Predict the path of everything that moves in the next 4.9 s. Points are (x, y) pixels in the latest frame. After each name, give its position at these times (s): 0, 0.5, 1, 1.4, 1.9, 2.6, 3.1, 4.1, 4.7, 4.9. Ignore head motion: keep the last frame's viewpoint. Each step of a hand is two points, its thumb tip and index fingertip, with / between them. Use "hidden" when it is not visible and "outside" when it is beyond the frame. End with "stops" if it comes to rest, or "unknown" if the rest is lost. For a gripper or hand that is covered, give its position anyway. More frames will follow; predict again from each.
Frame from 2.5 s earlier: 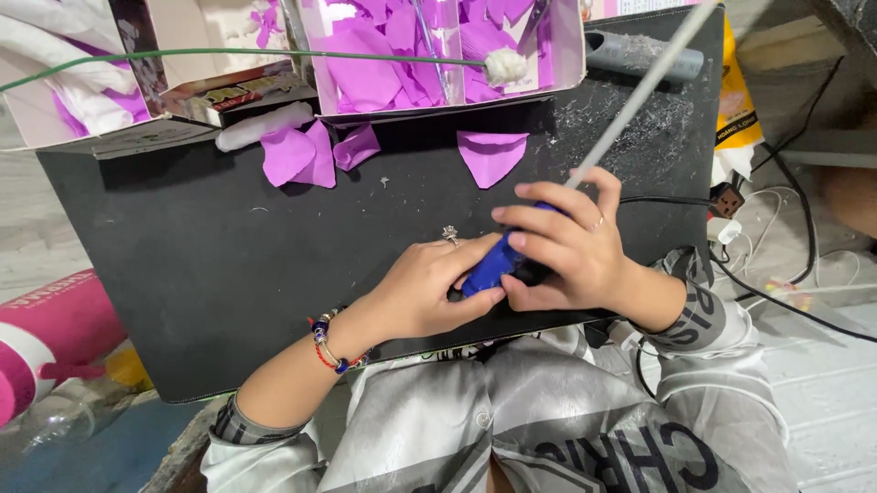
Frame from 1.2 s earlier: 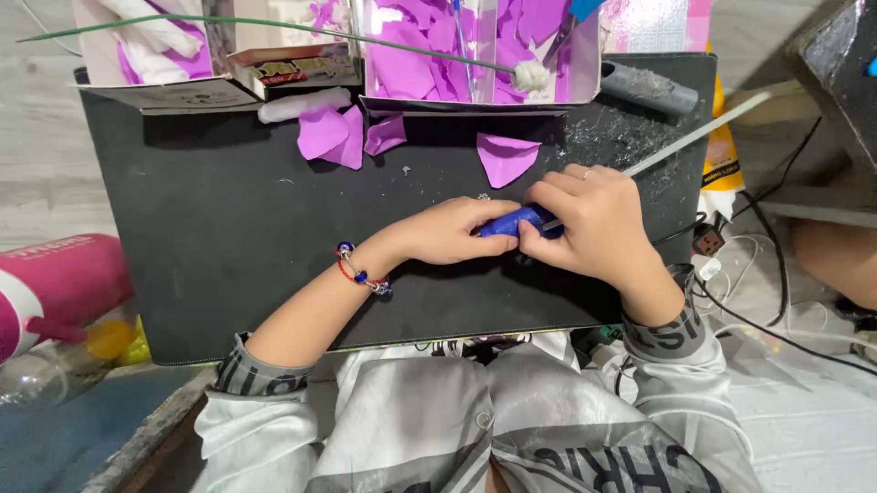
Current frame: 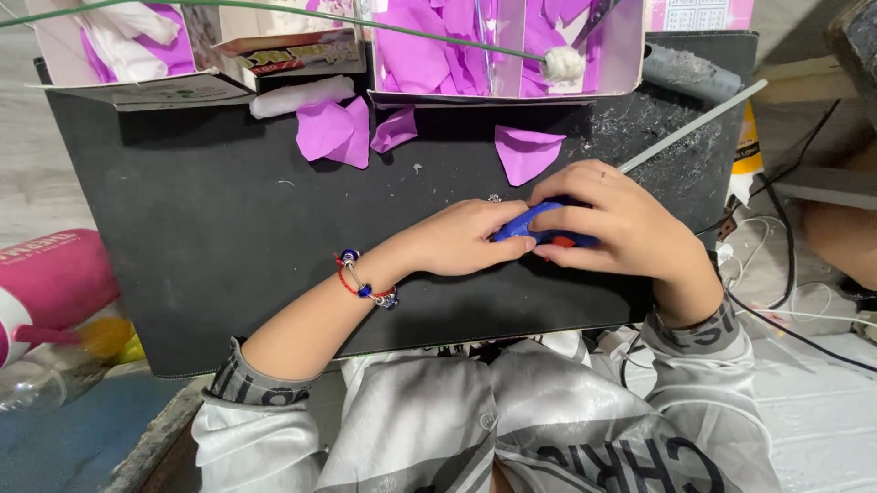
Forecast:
blue hot glue gun with glue stick: (537, 223) (550, 222) (547, 232) (546, 238) (546, 245) (548, 245) (548, 254) stops
left hand: (526, 237)/(513, 243) (525, 235)/(527, 225) (515, 224)/(535, 224) (520, 240)/(534, 227) (525, 248)/(534, 228) (528, 239)/(538, 227) (521, 263)/(527, 237) (521, 256)/(523, 252) (526, 250)/(518, 252) (529, 242)/(522, 242)
right hand: (538, 245)/(529, 222) (562, 229)/(569, 211) (547, 186)/(542, 180) (545, 192)/(541, 190) (548, 194)/(547, 195) (547, 194)/(551, 198) (535, 214)/(548, 219) (523, 211)/(531, 214) stops

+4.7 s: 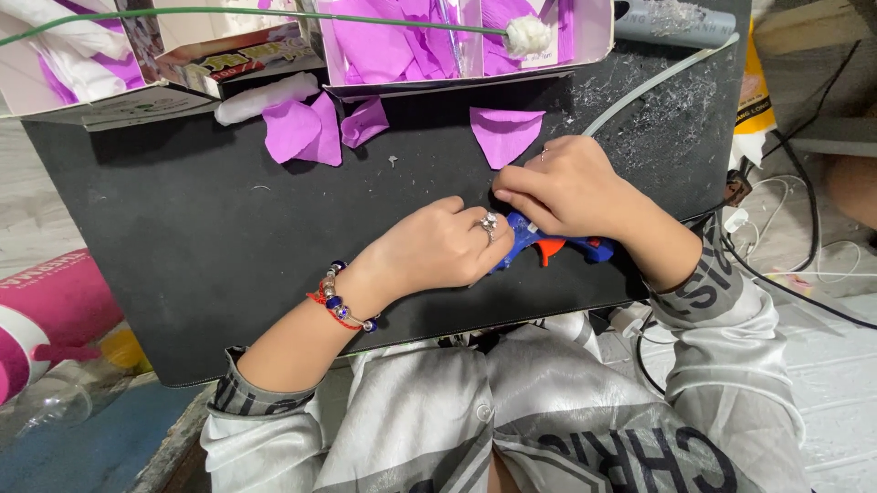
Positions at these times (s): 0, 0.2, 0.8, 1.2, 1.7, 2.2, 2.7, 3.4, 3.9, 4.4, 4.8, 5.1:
blue hot glue gun with glue stick: (526, 233) (524, 233) (522, 237) (525, 235) (537, 240) (534, 233) (532, 233) (527, 252) (521, 251) (518, 252) (524, 247) (523, 246)
left hand: (504, 231)/(497, 235) (505, 223)/(498, 223) (510, 242)/(491, 225) (508, 226)/(493, 236) (517, 232)/(510, 241) (511, 231)/(507, 239) (502, 230)/(516, 233) (530, 209)/(518, 215) (523, 264)/(496, 238) (516, 253)/(496, 245) (515, 245)/(505, 248) (513, 245)/(507, 249)
right hand: (502, 189)/(507, 188) (501, 191)/(505, 193) (497, 193)/(509, 198) (499, 193)/(495, 187) (511, 193)/(509, 189) (506, 188)/(517, 189) (512, 188)/(520, 189) (507, 205)/(494, 200) (504, 206)/(493, 209) (500, 208)/(495, 212) (503, 199)/(500, 205) (503, 199)/(500, 204)

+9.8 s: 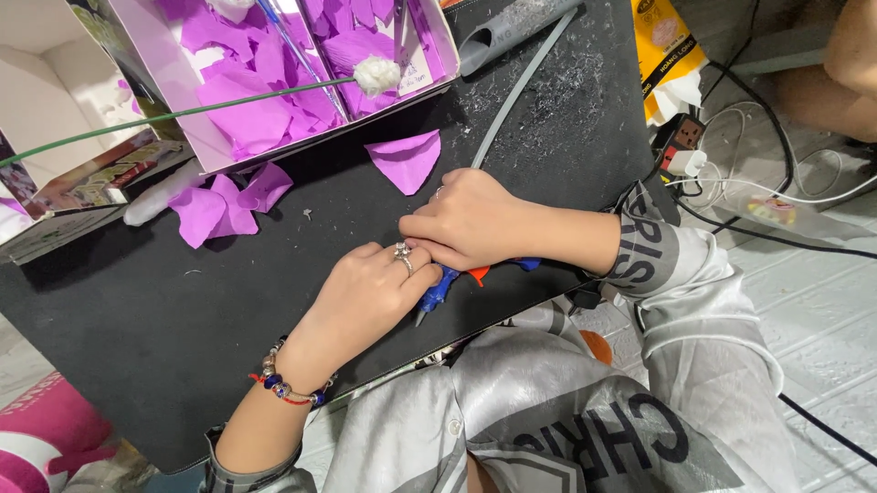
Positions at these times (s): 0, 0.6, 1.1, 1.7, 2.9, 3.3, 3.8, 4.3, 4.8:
blue hot glue gun with glue stick: (448, 273) (451, 277) (451, 266) (449, 248) (432, 239) (433, 237) (437, 240) (442, 243) (445, 240)
left hand: (434, 269)/(434, 274) (440, 274)/(434, 274) (407, 286)/(403, 235) (450, 296)/(459, 234) (421, 264)/(432, 249) (419, 264)/(439, 238) (422, 258)/(437, 237) (428, 263)/(442, 245) (431, 268)/(439, 258)
right hand: (411, 236)/(419, 236) (416, 234)/(415, 235) (430, 220)/(428, 216) (437, 279)/(469, 263) (445, 262)/(405, 211) (435, 257)/(406, 217) (446, 232)/(419, 232) (442, 256)/(415, 240) (466, 249)/(418, 230)

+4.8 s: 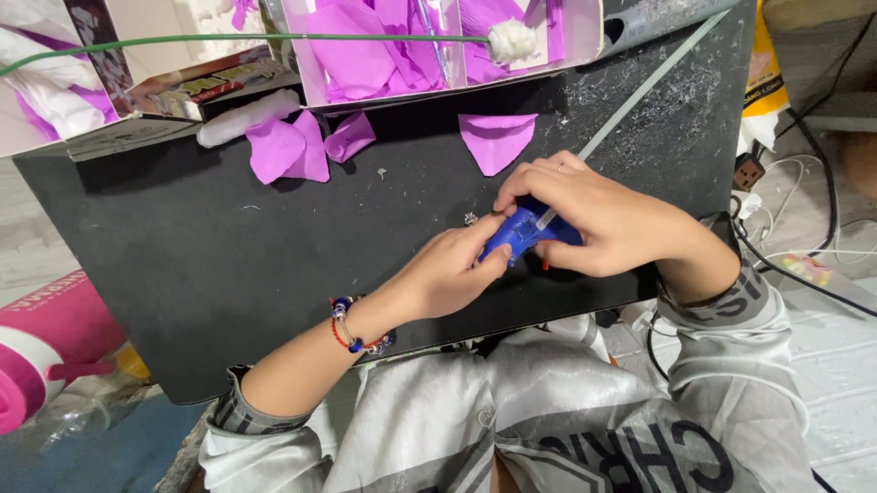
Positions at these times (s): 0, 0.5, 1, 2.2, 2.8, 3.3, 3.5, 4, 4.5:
blue hot glue gun with glue stick: (526, 229) (521, 232) (515, 236) (512, 238) (523, 233) (509, 225) (510, 222) (507, 221) (500, 227)
left hand: (502, 254)/(507, 247) (497, 252)/(509, 237) (501, 245)/(498, 255) (497, 253)/(502, 250) (487, 259)/(506, 221) (476, 250)/(492, 216) (481, 250)/(492, 216) (495, 246)/(491, 215) (470, 227)/(469, 222)
right hand: (549, 243)/(507, 212) (526, 248)/(480, 208) (524, 244)/(469, 212) (515, 248)/(456, 201) (560, 251)/(503, 189) (525, 242)/(498, 187) (525, 243)/(497, 187) (516, 242)/(496, 189) (505, 253)/(490, 192)

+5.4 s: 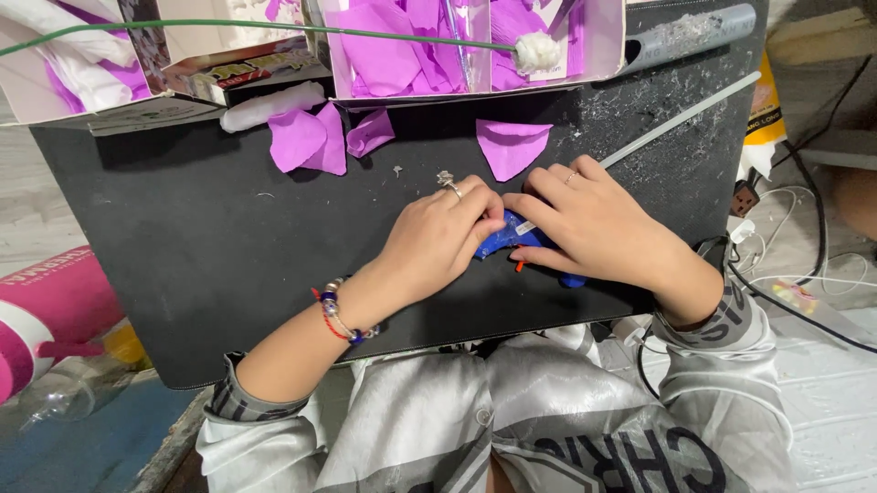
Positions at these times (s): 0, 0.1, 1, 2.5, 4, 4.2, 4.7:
blue hot glue gun with glue stick: (514, 231) (515, 232) (511, 224) (507, 222) (505, 227) (500, 227) (491, 226)
left hand: (503, 223)/(493, 217) (506, 240)/(496, 226) (488, 219)/(487, 208) (472, 238)/(473, 238) (468, 221)/(466, 220) (471, 223)/(467, 215) (429, 225)/(428, 233)
right hand: (509, 253)/(514, 202) (509, 254)/(513, 201) (502, 247)/(503, 200) (503, 242)/(488, 192) (495, 243)/(491, 197) (492, 245)/(489, 196) (491, 249)/(481, 196)

